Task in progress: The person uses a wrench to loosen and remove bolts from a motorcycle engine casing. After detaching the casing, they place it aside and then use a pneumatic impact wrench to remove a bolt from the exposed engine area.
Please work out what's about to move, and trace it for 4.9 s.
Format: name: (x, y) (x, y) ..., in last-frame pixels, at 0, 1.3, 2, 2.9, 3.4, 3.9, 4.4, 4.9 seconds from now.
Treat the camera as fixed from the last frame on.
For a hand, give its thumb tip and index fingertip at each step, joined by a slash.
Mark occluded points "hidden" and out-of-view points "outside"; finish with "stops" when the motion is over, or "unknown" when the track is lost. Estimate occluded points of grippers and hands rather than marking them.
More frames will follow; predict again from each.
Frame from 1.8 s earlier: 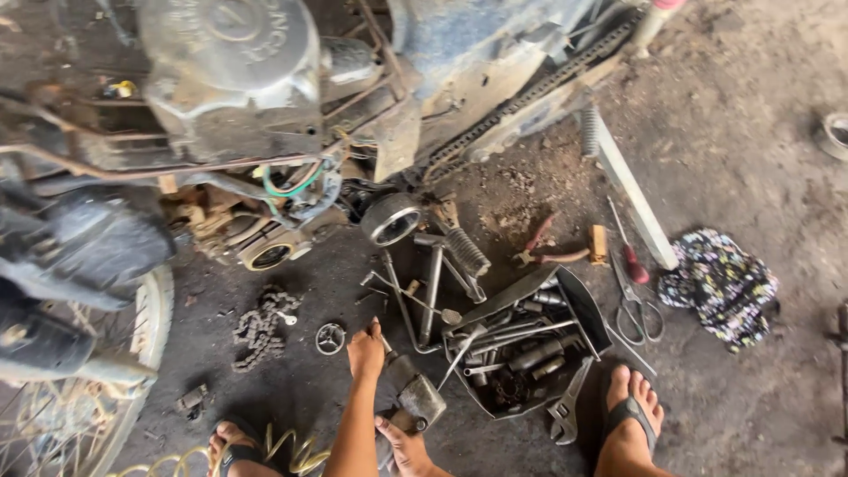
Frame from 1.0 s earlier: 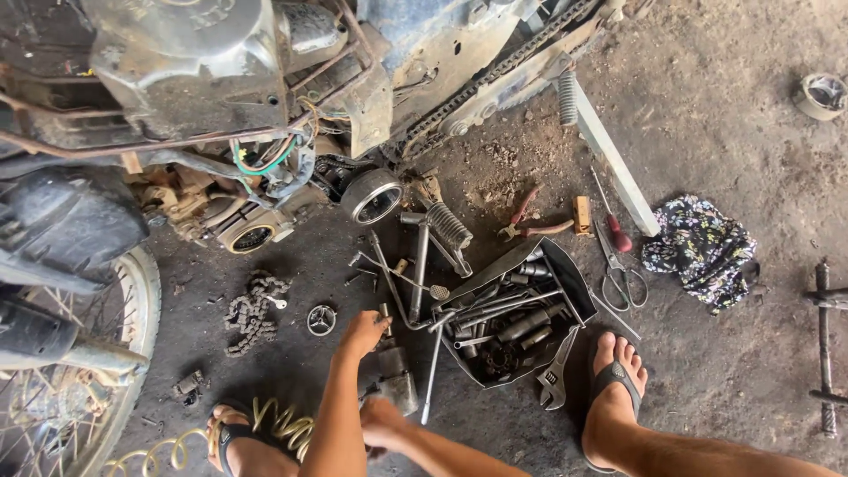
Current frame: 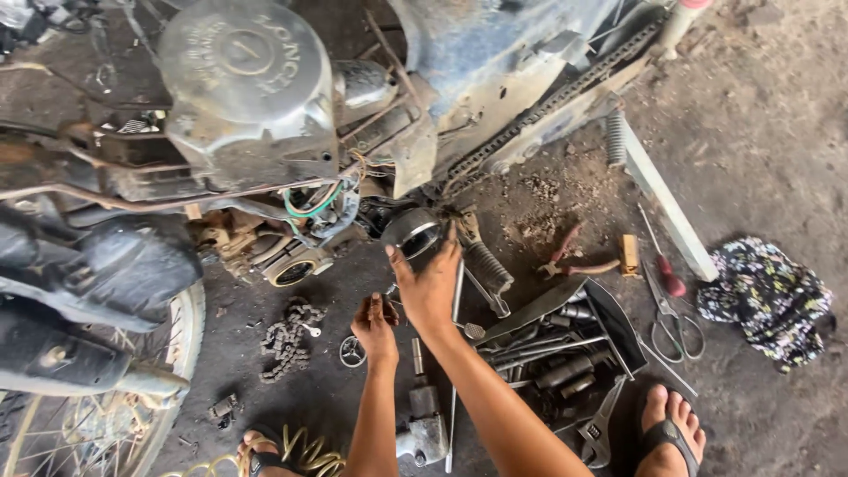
round metal flywheel: (413, 233) (412, 219) (428, 198) (434, 188) (434, 190) stops
left hand: (376, 293)/(387, 307) (354, 302)/(368, 316) (343, 294)/(356, 305) (344, 275)/(339, 260) (354, 274)/(347, 253) (358, 275)/(341, 258) (351, 274)/(336, 262) (312, 248)/(302, 262)
right hand: (389, 249)/(455, 223) (375, 245)/(428, 196) (385, 231)/(429, 186) (394, 222)/(432, 184) (397, 223)/(430, 183) (396, 223)/(432, 182) (395, 224)/(432, 181) (394, 224)/(440, 183)

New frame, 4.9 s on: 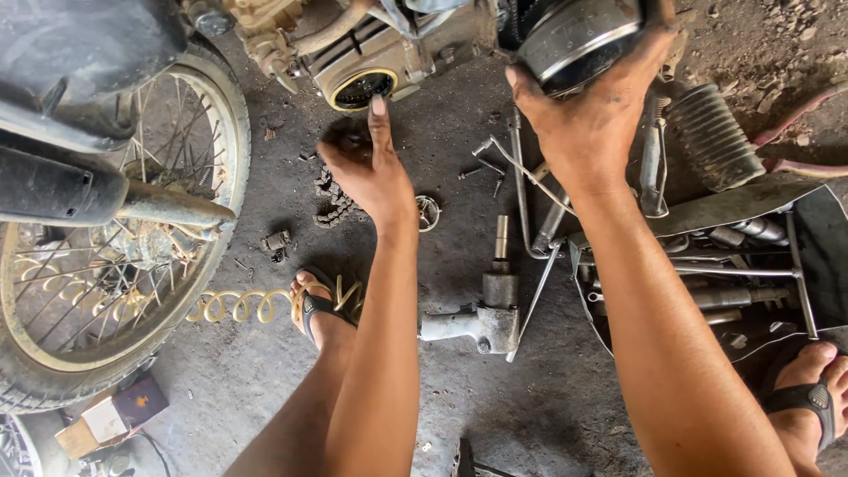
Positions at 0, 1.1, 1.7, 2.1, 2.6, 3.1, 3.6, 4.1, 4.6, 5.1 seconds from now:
round metal flywheel: (580, 42) (572, 45) (566, 55) (556, 50) (565, 47) (554, 51) (549, 64) (547, 69) (557, 72) (554, 69)
left hand: (377, 105)/(360, 125) (322, 155)/(318, 135) (319, 166)/(329, 146) (317, 169)/(338, 147) (327, 167)/(347, 146) (457, 126)/(485, 123) (561, 62)/(541, 85) (555, 72)/(554, 62) (517, 83)/(548, 76) (490, 99)/(531, 79)
right hand: (517, 86)/(653, 8) (510, 115)/(587, 22) (500, 99)/(583, 17) (502, 92)/outside (514, 54)/(644, 21) (494, 83)/outside (500, 87)/(614, 12) (529, 94)/(600, 1) (527, 102)/(563, 15) (512, 105)/(515, 38)

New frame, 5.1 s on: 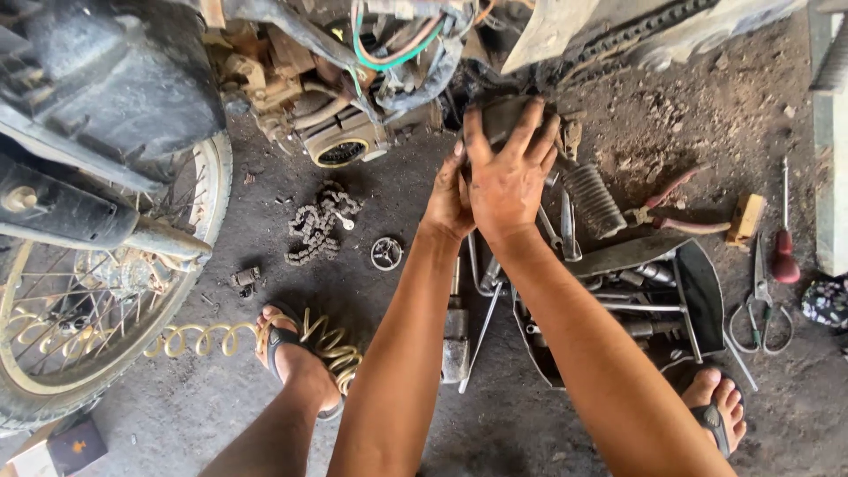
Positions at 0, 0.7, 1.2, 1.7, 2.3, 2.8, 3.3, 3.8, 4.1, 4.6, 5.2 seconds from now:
round metal flywheel: (506, 127) (495, 139) (495, 139) (491, 138) (488, 137) (486, 138) stops
left hand: (458, 146)/(491, 133) (454, 159)/(481, 149) (461, 162)/(471, 158) (461, 159)/(474, 153) (460, 159)/(475, 151) (458, 160)/(471, 152) (456, 160)/(471, 152) (464, 157)/(477, 146) (466, 157)/(486, 146) stops
right hand: (475, 152)/(477, 104) (457, 162)/(544, 107) (459, 158)/(544, 110) (455, 157)/(547, 110) (453, 157)/(549, 107) (456, 161)/(544, 108) (452, 163)/(545, 110) (457, 160)/(550, 109) (461, 159)/(556, 105) stops

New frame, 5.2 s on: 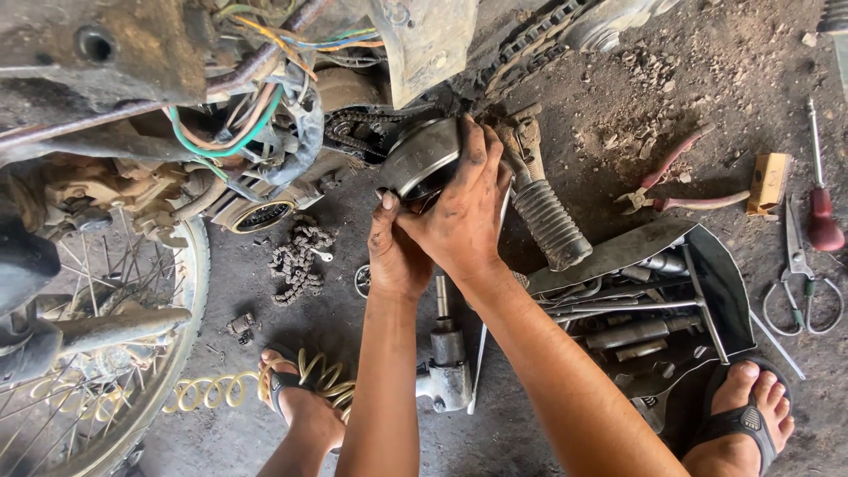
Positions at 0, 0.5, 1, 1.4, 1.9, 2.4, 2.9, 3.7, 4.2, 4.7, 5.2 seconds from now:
dark plastic tool bin: (640, 310) (640, 310) (640, 310) (640, 310) (640, 310) (640, 310) (640, 310) (606, 327) (612, 308) (599, 322) (616, 328)
bunch of metal wrenches: (617, 306) (617, 306) (617, 306) (617, 306) (617, 306) (617, 306) (617, 306) (617, 306) (617, 306) (618, 341) (637, 312)
left hand: (386, 200)/(419, 170) (385, 199)/(418, 169) (386, 196)/(414, 169) (386, 197)/(416, 169) (387, 198)/(418, 168) (353, 201)/(413, 171) (414, 243)/(430, 258) (546, 324)/(551, 293) (594, 376)/(579, 337) (620, 414)/(601, 374) (555, 352)/(575, 309)
right hand: (385, 197)/(474, 118) (384, 197)/(473, 119) (382, 195)/(473, 120) (382, 196)/(470, 121) (384, 196)/(472, 122) (380, 201)/(480, 119) (450, 269)/(472, 253) (656, 236)/(667, 224) (645, 232)/(685, 210) (685, 364)/(679, 343) (714, 312)/(717, 301)

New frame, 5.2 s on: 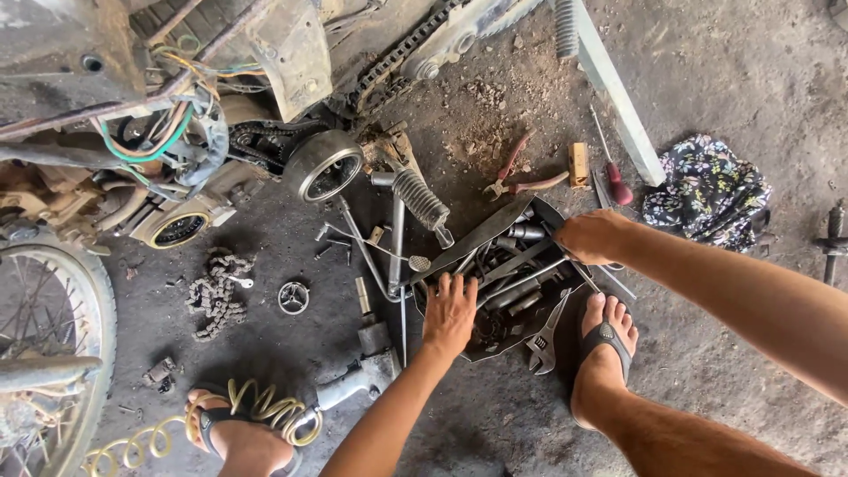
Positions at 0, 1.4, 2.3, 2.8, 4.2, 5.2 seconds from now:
bunch of metal wrenches: (519, 269) (509, 264) (498, 273) (485, 285) (484, 277) (477, 292)
long steel socket: hidden (516, 292) (516, 292) (516, 292) (447, 291) (330, 312)
left hand: (462, 317)/(470, 275) (460, 279)/(467, 274) (504, 301)/(491, 294) (380, 263)/(375, 262) (462, 310)/(470, 275) (446, 301)/(440, 297)
right hand: (567, 252)/(568, 245) (556, 240)/(557, 238) (517, 264)/(516, 245) (511, 258)/(499, 237) (467, 295)/(475, 295) (520, 268)/(493, 254)

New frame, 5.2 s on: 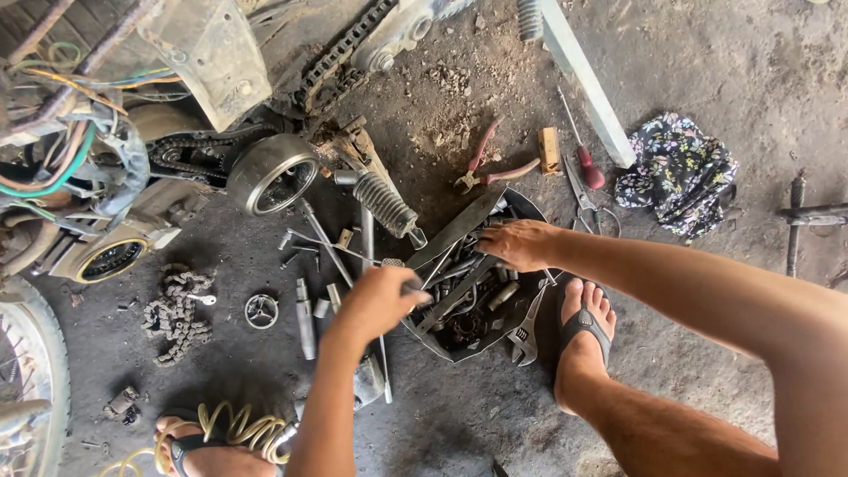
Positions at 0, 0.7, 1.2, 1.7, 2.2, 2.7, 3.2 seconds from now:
bunch of metal wrenches: (460, 284) (449, 284) (498, 208) (515, 222) (515, 216) (521, 219) (530, 226)
left hand: (428, 301)/(422, 297) (394, 268)/(385, 264) (458, 302)/(459, 299) (482, 332)/(471, 320) (484, 296)/(488, 281) (473, 271)/(480, 265) (475, 259)/(490, 247)
right hand: (501, 257)/(473, 245) (484, 282)/(481, 269) (528, 215)/(520, 201) (544, 228)/(540, 230) (546, 220)/(535, 221) (552, 224)/(538, 224) (565, 236)/(565, 234)

